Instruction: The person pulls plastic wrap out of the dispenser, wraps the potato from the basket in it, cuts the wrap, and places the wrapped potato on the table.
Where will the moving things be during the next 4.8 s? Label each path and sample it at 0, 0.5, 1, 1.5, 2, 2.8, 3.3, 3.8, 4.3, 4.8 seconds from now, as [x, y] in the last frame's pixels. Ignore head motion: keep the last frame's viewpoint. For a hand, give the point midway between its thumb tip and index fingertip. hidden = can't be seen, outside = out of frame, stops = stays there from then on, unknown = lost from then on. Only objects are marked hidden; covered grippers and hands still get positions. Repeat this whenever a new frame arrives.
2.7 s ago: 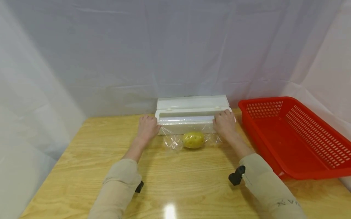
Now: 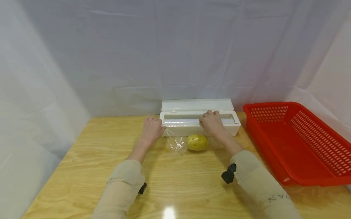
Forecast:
clear plastic wrap sheet: [190, 137] [191, 138] [186, 140] [186, 139] [186, 139] [195, 135] stops
right hand: [195, 122] [192, 123] [183, 123] [177, 123] [174, 122] [163, 125] [158, 125] [158, 124] [164, 119] [184, 115]

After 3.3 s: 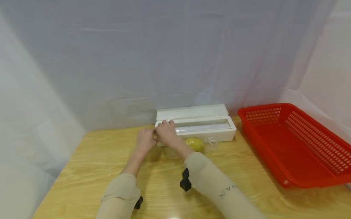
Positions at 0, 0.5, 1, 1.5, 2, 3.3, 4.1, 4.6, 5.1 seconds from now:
left hand: [154, 136] [153, 136] [154, 135] [156, 134] [160, 135] [160, 134] [158, 135] [159, 137] [163, 139]
right hand: [153, 134] [154, 133] [159, 128] [179, 122] [199, 127] [209, 130] [215, 129] [214, 133] [206, 132]

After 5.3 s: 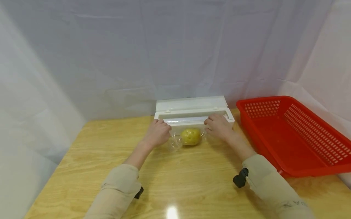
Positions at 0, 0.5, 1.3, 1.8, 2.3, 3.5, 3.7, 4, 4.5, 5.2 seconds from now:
left hand: [165, 130] [167, 132] [171, 133] [169, 133] [167, 131] [167, 132] [166, 132] [169, 132] [176, 132] [182, 130]
right hand: [200, 125] [199, 127] [203, 128] [204, 129] [205, 130] [189, 126] [189, 126] [188, 126] [188, 127] [189, 130]

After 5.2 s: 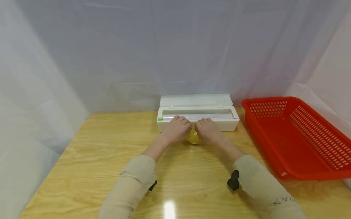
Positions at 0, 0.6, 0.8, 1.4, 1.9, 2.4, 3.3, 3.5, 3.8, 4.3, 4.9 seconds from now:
yellow potato: [193, 135] [192, 136] [192, 136] [192, 137] [192, 138] [193, 138] [192, 139] [193, 140] [194, 145] [195, 153] [197, 153]
clear plastic wrap sheet: [193, 133] [192, 135] [192, 135] [192, 136] [192, 136] [193, 136] [192, 138] [193, 140] [194, 145] [195, 152] [197, 151]
left hand: [186, 126] [183, 131] [182, 132] [183, 134] [185, 135] [184, 137] [183, 137] [184, 138] [185, 141] [185, 150] [187, 150]
right hand: [193, 127] [191, 129] [192, 131] [190, 137] [191, 138] [190, 138] [190, 138] [191, 140] [193, 145] [193, 151] [194, 152]

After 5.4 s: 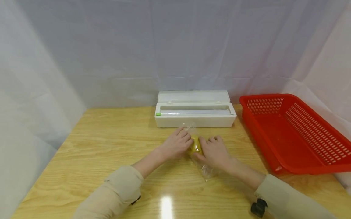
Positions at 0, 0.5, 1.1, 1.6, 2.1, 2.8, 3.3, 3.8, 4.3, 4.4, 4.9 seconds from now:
left hand: [184, 143] [188, 145] [189, 157] [190, 161] [192, 160] [193, 159] [194, 153] [192, 149] [192, 143] stops
right hand: [192, 144] [199, 146] [198, 165] [198, 165] [195, 165] [195, 158] [194, 154] [195, 149] [196, 144] [196, 142] [197, 139]

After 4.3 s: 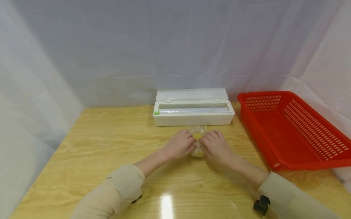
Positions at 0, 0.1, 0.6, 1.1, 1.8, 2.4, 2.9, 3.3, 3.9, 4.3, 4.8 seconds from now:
left hand: [191, 142] [191, 141] [190, 139] [192, 137] [192, 137] [190, 137] [189, 136] [191, 141] [192, 144] [193, 145] [197, 152]
right hand: [195, 142] [195, 141] [196, 137] [195, 135] [196, 134] [195, 135] stops

